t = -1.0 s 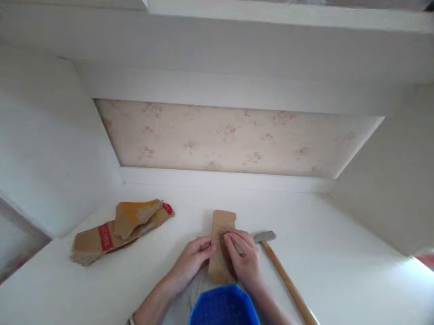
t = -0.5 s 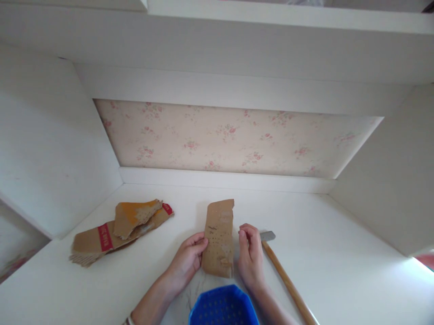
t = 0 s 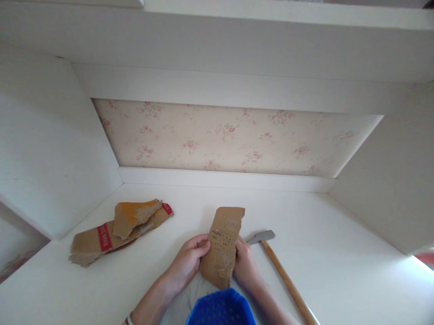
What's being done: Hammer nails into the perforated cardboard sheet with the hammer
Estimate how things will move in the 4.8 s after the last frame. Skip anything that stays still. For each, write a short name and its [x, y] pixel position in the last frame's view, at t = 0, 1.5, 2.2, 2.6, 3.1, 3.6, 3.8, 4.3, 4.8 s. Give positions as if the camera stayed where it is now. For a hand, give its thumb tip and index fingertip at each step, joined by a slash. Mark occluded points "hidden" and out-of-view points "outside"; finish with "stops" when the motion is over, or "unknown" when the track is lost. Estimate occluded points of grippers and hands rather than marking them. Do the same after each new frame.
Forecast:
perforated cardboard sheet: [222, 246] [209, 232] [212, 235] [218, 241] [219, 241] [219, 246] [215, 238] [218, 246] [204, 231]
thin metal nail: hidden [199, 223] [201, 225] [210, 230] [218, 231] [210, 228] [207, 227] [212, 232] [221, 232]
left hand: [213, 243]/[218, 237] [205, 235]/[207, 230] [207, 236]/[208, 230] [209, 239]/[211, 233] [213, 241]/[216, 234] [214, 244]/[218, 235] [209, 237]/[212, 232] [212, 242]/[215, 235] [204, 234]/[204, 229]
right hand: [225, 247]/[219, 247] [227, 241]/[220, 246] [220, 248]/[209, 243] [224, 247]/[215, 248] [222, 247]/[214, 238] [220, 245]/[213, 234] [235, 240]/[228, 232] [223, 244]/[217, 244] [225, 238]/[220, 240]

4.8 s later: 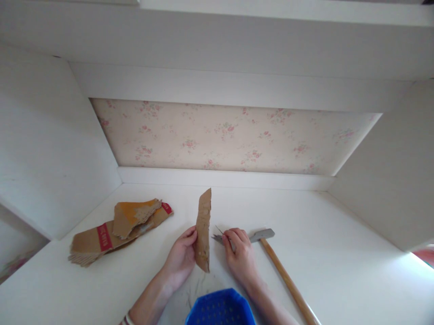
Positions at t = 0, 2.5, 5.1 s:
perforated cardboard sheet: [203, 230] [207, 289] [210, 290]
left hand: [203, 233]/[204, 227] [177, 323]/[212, 307] unknown
right hand: [224, 236]/[220, 239] [224, 241]/[220, 238] [249, 286]/[238, 281]

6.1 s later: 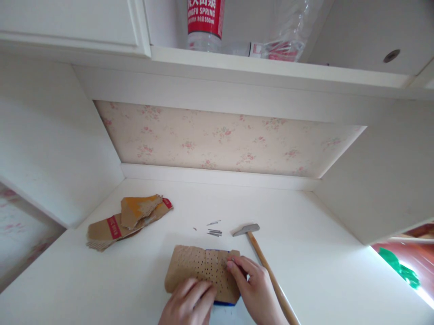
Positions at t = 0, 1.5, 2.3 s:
left hand: [209, 288]/[220, 290] [217, 261]/[228, 264] [228, 260]/[233, 267]
right hand: [229, 261]/[225, 268] [229, 262]/[223, 267] [232, 270]/[226, 262]

